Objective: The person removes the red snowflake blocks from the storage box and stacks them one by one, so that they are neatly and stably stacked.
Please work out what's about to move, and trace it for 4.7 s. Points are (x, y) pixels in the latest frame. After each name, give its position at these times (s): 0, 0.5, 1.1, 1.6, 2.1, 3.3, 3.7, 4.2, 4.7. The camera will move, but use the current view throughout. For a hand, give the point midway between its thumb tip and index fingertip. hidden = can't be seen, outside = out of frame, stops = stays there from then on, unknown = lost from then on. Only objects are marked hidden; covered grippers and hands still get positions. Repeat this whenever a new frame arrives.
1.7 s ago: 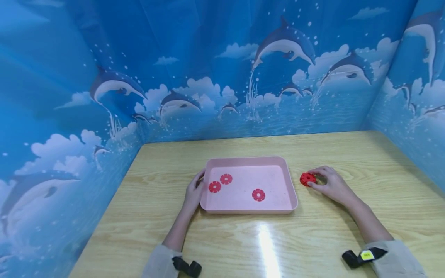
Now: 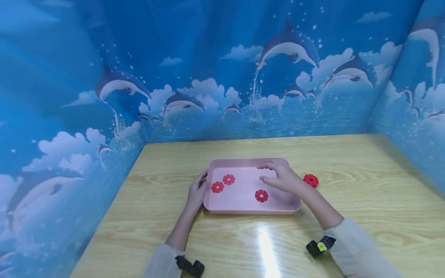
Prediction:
red snowflake block: (229, 179) (229, 179) (229, 179) (229, 179) (233, 176) (281, 172) (297, 171) (309, 172) (313, 176)
right hand: (259, 174) (229, 179) (227, 180) (228, 180) (231, 178) (282, 174) (297, 173) (309, 174) (314, 176)

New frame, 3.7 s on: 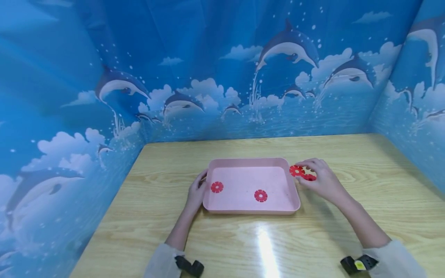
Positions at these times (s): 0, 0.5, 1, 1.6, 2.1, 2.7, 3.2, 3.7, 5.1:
red snowflake block: (297, 171) (309, 172) (312, 176) (311, 178) stops
right hand: (297, 173) (308, 174) (313, 176) (311, 179) (311, 179) (311, 179) (310, 179) (310, 179) (229, 177)

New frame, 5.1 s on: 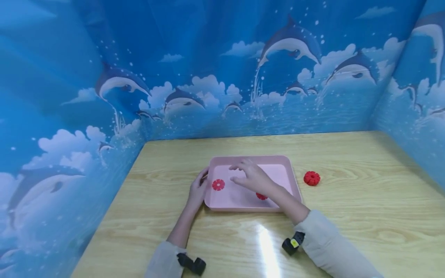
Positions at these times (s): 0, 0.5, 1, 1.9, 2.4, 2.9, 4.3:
red snowflake block: (218, 185) (218, 185) (218, 184) (217, 185) (218, 186) (223, 183) (287, 169)
right hand: (230, 175) (219, 185) (220, 185) (220, 186) (219, 188) (224, 186) (290, 172)

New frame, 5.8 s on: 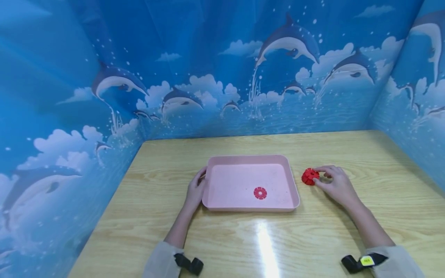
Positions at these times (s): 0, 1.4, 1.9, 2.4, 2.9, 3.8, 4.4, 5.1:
right hand: (315, 175) (314, 177) (314, 176) (299, 173) (264, 188) (261, 193) stops

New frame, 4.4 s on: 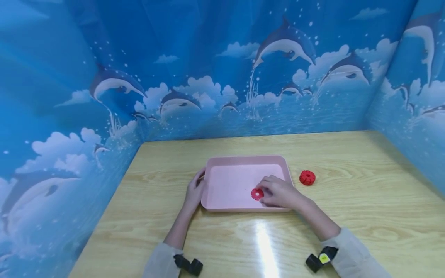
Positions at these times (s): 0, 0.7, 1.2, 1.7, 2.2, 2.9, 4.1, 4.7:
red snowflake block: (257, 194) (258, 193) (259, 189) (274, 179) (298, 172) (310, 172) (308, 175) (307, 175)
right hand: (258, 195) (259, 195) (260, 191) (276, 182) (300, 175) (314, 174) stops

